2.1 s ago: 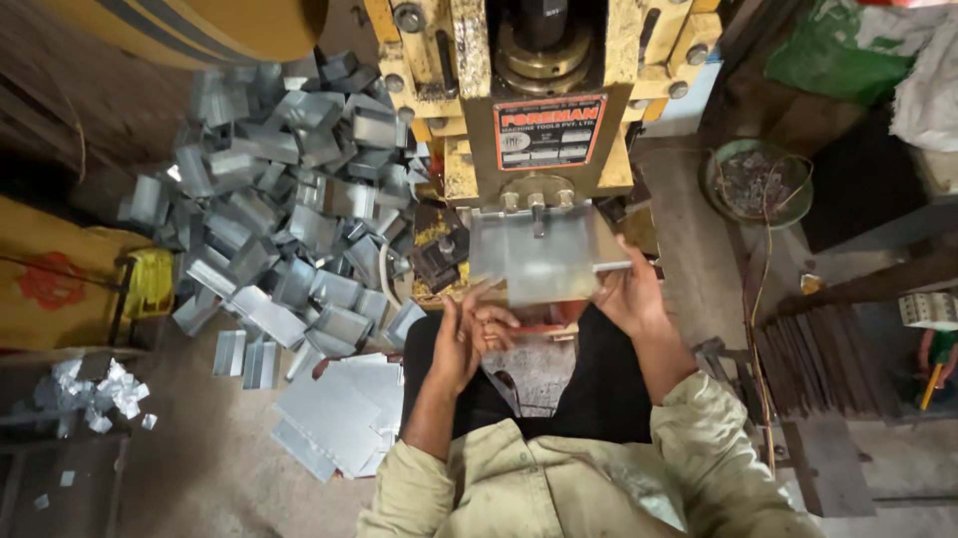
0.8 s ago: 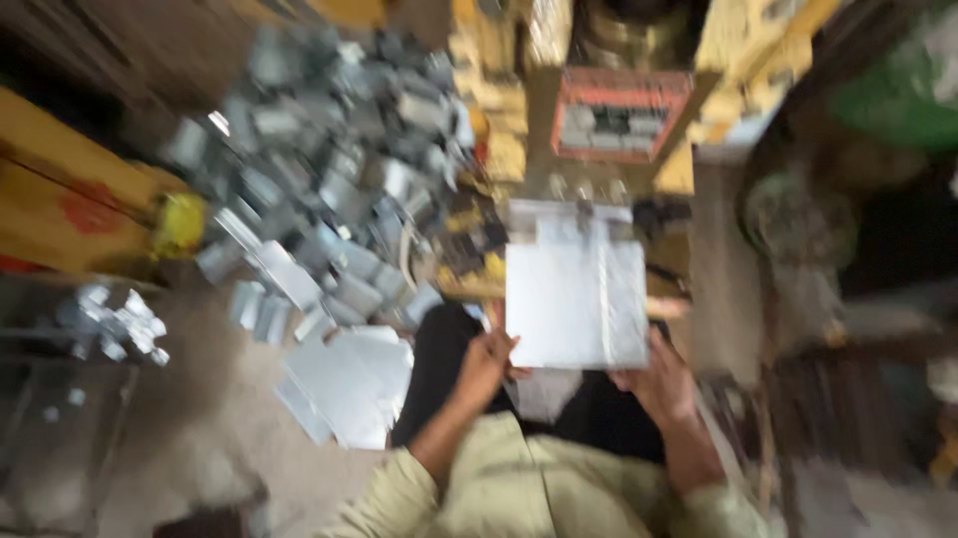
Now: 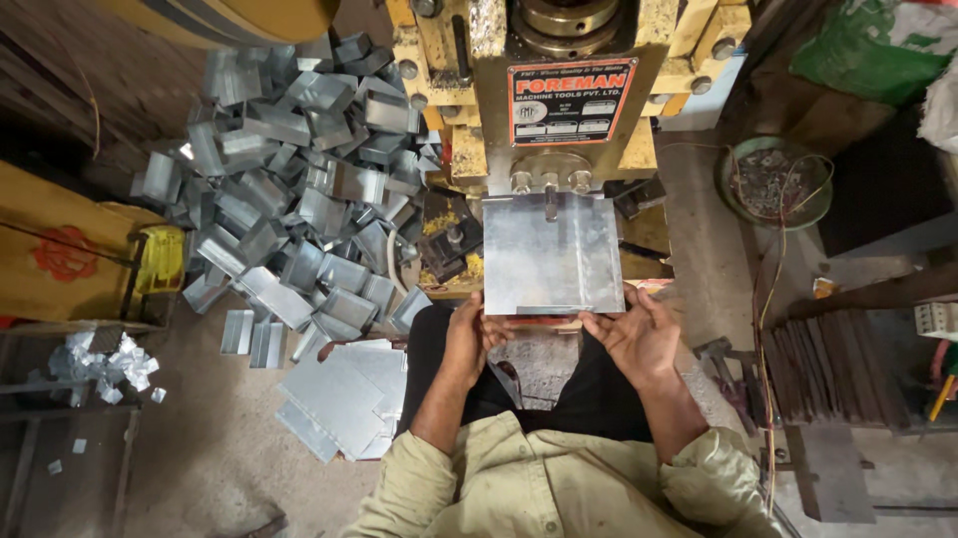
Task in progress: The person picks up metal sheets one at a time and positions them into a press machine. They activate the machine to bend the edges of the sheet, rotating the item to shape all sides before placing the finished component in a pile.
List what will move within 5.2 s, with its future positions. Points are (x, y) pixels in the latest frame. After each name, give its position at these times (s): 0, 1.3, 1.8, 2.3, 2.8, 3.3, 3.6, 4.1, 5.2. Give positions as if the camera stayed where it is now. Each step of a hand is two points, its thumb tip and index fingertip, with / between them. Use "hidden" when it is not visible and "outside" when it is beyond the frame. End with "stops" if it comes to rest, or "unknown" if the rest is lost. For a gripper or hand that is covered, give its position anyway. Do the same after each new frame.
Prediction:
notched galvanized metal sheet: (551, 257) (550, 246) (550, 228) (567, 306) (550, 230) (550, 231) (560, 222) (514, 315) hidden
left hand: (475, 295)/(500, 303) (505, 297)/(496, 270) (539, 290)/(545, 296) (504, 292)/(520, 304) (508, 276)/(485, 242) (507, 266)/(480, 249) (521, 266)/(488, 223) (459, 346)/(469, 345) (358, 379)/(300, 399)
right hand: (645, 289)/(610, 283) (567, 292)/(552, 312) (586, 290)/(565, 293) (638, 287)/(600, 274) (574, 271)/(609, 240) (580, 263)/(612, 234) (586, 250)/(610, 219) (565, 322)/(578, 293) (537, 349)/(527, 348)

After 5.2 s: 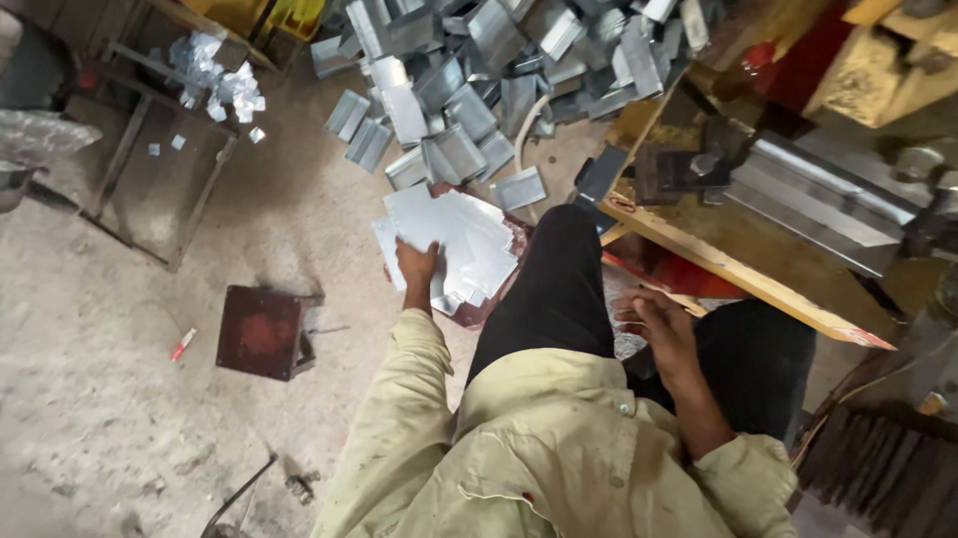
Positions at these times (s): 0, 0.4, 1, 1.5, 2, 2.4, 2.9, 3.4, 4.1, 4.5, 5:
notched galvanized metal sheet: (424, 236) (425, 242) (463, 191) (645, 303) (732, 306) (733, 256) (747, 247) (741, 229) (738, 236) (741, 233) (772, 210)
left hand: (448, 226)/(389, 213) (425, 261)/(363, 255) (436, 215)/(440, 223) (574, 291)/(580, 286) (619, 267)/(630, 239) (627, 261)/(634, 258) (629, 225)/(650, 239) (621, 215)/(669, 230) (652, 236)/(656, 235) (636, 237)/(643, 244) (613, 204)/(642, 234)
right hand: (641, 302)/(628, 294) (642, 303)/(630, 295) (644, 300)/(631, 293) (683, 360)/(683, 348) (734, 373)/(800, 330) (752, 316)/(803, 285) (836, 302)/(823, 261) (829, 276)/(806, 255) (808, 321)/(762, 300) (831, 323)/(790, 293) (862, 312)/(788, 272)

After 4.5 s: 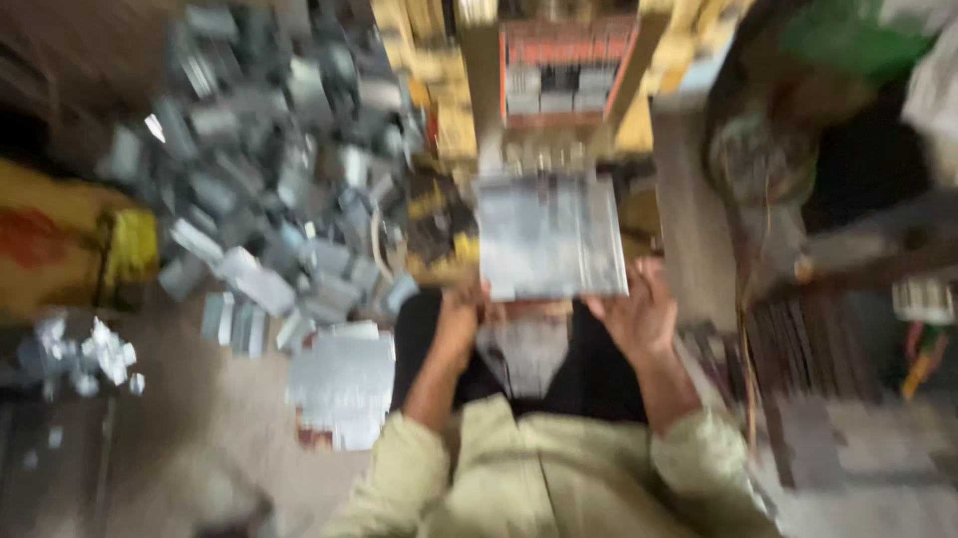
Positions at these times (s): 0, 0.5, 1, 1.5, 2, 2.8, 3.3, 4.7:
notched galvanized metal sheet: (551, 238) (562, 209) (575, 234) (539, 225) (542, 209) (543, 247) (540, 205) (439, 329)
left hand: (485, 285)/(496, 286) (451, 270)/(492, 279) (502, 286)/(516, 269) (500, 278)/(496, 260) (531, 262)/(536, 267) (448, 270)/(487, 252) (498, 251)/(473, 212) (399, 352)/(404, 360)
right hand: (650, 265)/(614, 259) (664, 244)/(608, 244) (601, 273)/(587, 265) (560, 275)/(542, 288) (576, 278)/(552, 283) (587, 263)/(604, 237) (568, 243)/(599, 208) (502, 349)/(495, 305)

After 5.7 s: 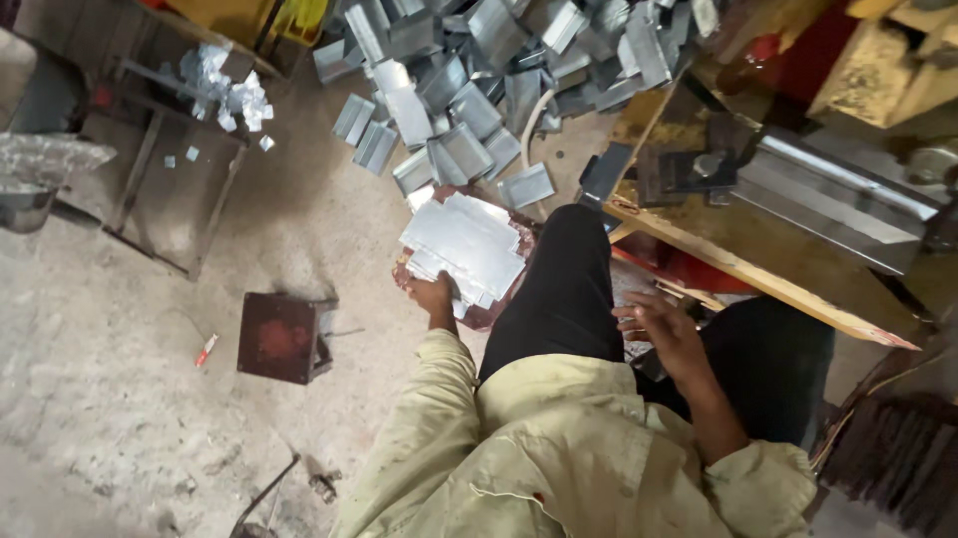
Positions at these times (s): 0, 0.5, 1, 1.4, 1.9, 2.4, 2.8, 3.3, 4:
notched galvanized metal sheet: (458, 245) (461, 245) (442, 260) (442, 226) (648, 256) (734, 245) (742, 231) (786, 206) (720, 246)
left hand: (445, 258)/(401, 266) (448, 269)/(413, 275) (413, 286)/(403, 286) (423, 220)/(416, 224) (597, 221)/(596, 213) (642, 250)/(645, 259) (646, 227)/(662, 238) (613, 203)/(653, 225) (672, 274)/(672, 240)
right hand: (642, 311)/(628, 298) (647, 312)/(634, 299) (642, 308)/(629, 294) (637, 305)/(624, 290) (725, 353)/(738, 304) (786, 331)/(812, 296) (809, 309)/(818, 274) (890, 305)/(832, 267) (818, 394)/(774, 364)

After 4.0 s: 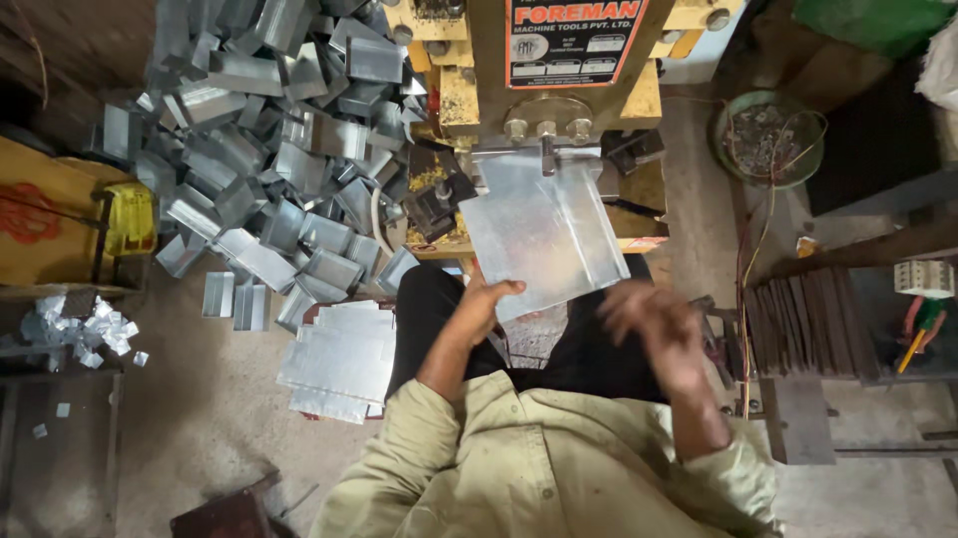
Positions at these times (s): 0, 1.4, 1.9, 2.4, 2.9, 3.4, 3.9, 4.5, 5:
notched galvanized metal sheet: (543, 239) (540, 198) (541, 204) (541, 205) (546, 184) (560, 217) (543, 184) (547, 188) (554, 178)
left hand: (520, 279)/(512, 254) (461, 243)/(517, 245) (497, 252)/(498, 237) (503, 270)/(515, 270) (546, 219)/(550, 245) (464, 244)/(497, 216) (491, 223)/(475, 194) (495, 223)/(467, 212) (523, 228)/(486, 190)
right hand: (653, 310)/(617, 305) (616, 200)/(599, 202) (567, 253)/(545, 264) (563, 252)/(546, 258) (610, 248)/(570, 254) (606, 239)/(621, 206) (581, 218)/(607, 174) (583, 218)/(609, 184) (605, 217)/(608, 189)

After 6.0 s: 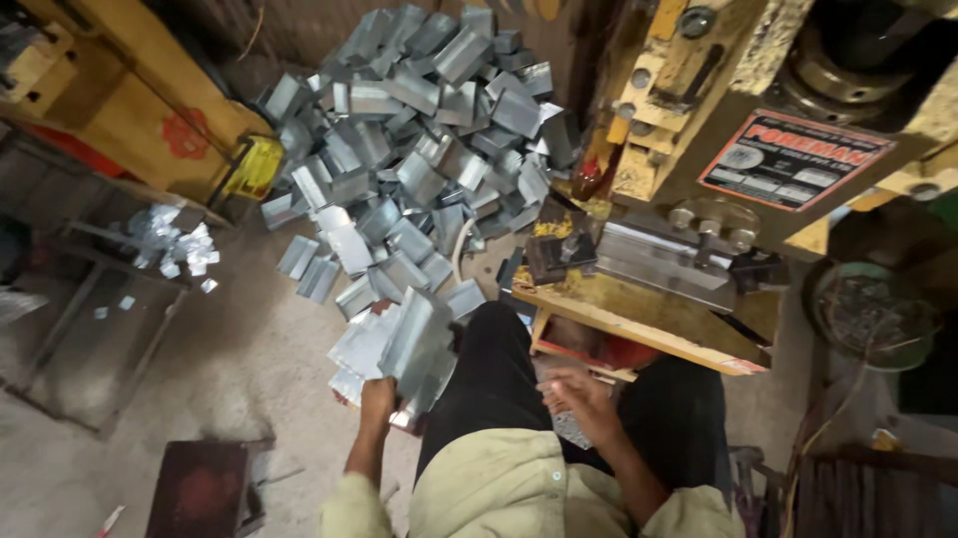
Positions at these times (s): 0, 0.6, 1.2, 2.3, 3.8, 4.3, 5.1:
notched galvanized metal sheet: (364, 348) (364, 348) (395, 363) (596, 331) (639, 298) (622, 318) (650, 296)
left hand: (393, 367)/(401, 384) (404, 275)/(395, 271) (387, 387)/(343, 408) (523, 324)/(533, 321) (533, 285)/(580, 320) (575, 356)/(578, 330) (560, 312)/(566, 320)
right hand: (556, 385)/(549, 375) (581, 386)/(571, 381) (594, 389)/(582, 383) (648, 417)/(644, 374) (708, 307)/(695, 296) (660, 441)/(641, 426) (744, 348)/(677, 331)

